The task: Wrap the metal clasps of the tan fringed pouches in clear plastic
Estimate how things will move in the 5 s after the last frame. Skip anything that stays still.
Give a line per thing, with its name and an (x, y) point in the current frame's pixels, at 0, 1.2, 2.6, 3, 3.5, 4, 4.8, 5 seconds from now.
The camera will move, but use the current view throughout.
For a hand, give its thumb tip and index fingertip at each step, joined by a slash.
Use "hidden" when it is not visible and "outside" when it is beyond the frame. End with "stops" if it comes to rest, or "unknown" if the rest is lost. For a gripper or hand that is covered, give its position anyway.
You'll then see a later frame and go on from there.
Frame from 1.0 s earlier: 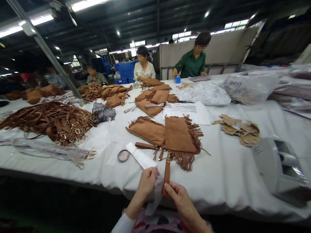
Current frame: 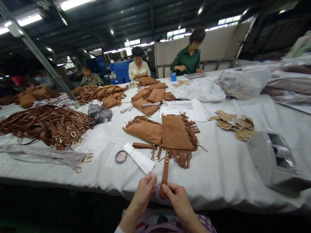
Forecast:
tan fringed pouch with wrist strap: (176, 133) (174, 132) (175, 141) (172, 144) (171, 143) (174, 142) stops
clear plastic sleeve: (156, 188) (140, 202) (148, 181) (140, 201) (144, 196) (146, 196) stops
left hand: (154, 173)/(160, 177) (150, 190)/(146, 193) (143, 172)/(146, 177) (153, 180)/(149, 183) (155, 177)/(153, 183) (158, 177)/(158, 176) (160, 173)/(159, 178) (160, 174)/(158, 179)
right hand: (161, 184)/(163, 194) (156, 174)/(156, 183) unknown

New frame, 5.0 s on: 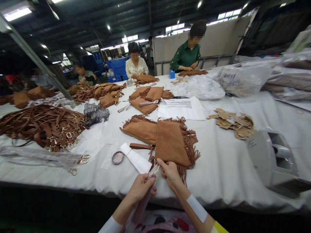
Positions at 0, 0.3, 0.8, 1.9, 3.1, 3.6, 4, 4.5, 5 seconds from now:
tan fringed pouch with wrist strap: (172, 143) (171, 144) (172, 143) (170, 146) (171, 146) (171, 146) (171, 146) (172, 149) (173, 149)
clear plastic sleeve: (144, 201) (145, 199) (152, 192) (150, 203) (154, 184) (148, 200) (151, 203) (153, 190) (154, 189)
left hand: (157, 177)/(155, 181) (159, 172)/(157, 177) (159, 160)/(158, 167) (156, 172)/(159, 179) (157, 180)/(159, 171) (150, 185)/(152, 185) (160, 175)/(162, 181) (159, 181)/(158, 190) (160, 184)/(158, 192)
right hand: (158, 158)/(162, 165) (158, 159)/(164, 166) (164, 158)/(161, 164) (155, 175)/(157, 180) (158, 166)/(159, 177) (157, 166)/(161, 174) (158, 166)/(161, 176) (206, 162)/(203, 171) (308, 177)/(301, 180)

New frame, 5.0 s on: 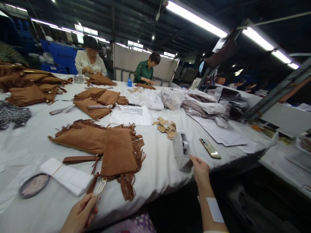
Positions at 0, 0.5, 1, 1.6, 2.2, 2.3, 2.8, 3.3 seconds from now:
clear plastic sleeve: (92, 203) (87, 217) (94, 203) (97, 200) (92, 202) (92, 203) (84, 225) (102, 203)
small piece of clear tape: (189, 156) (190, 168) (105, 192) (100, 188) (97, 191) (98, 191) (100, 193) (105, 188)
left hand: (99, 195)/(97, 205) (99, 195)/(100, 199) (101, 189)/(104, 193) (99, 191)/(105, 190) (95, 195)/(99, 188) (97, 193)/(100, 192) (99, 190)/(101, 193) (106, 188)/(101, 190)
right hand: (191, 155)/(190, 157) (189, 165)/(189, 170) (110, 190)/(110, 198) (99, 186)/(107, 198) (99, 187)/(103, 195) (100, 187)/(103, 194) (101, 192)/(100, 194) (100, 184)/(104, 185)

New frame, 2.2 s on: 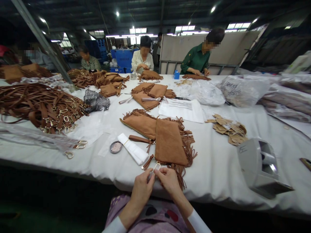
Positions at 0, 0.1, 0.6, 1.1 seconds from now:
clear plastic sleeve: (151, 177) (150, 178) (146, 192) (159, 183)
small piece of clear tape: (154, 171) (155, 171) (157, 174) (161, 171)
left hand: (154, 174)/(155, 169) (154, 173)/(156, 173) (157, 171)/(156, 174) (162, 172)/(157, 172)
right hand: (156, 169)/(158, 176) (156, 169)/(158, 176) (157, 173)/(156, 174) (159, 166)/(159, 169)

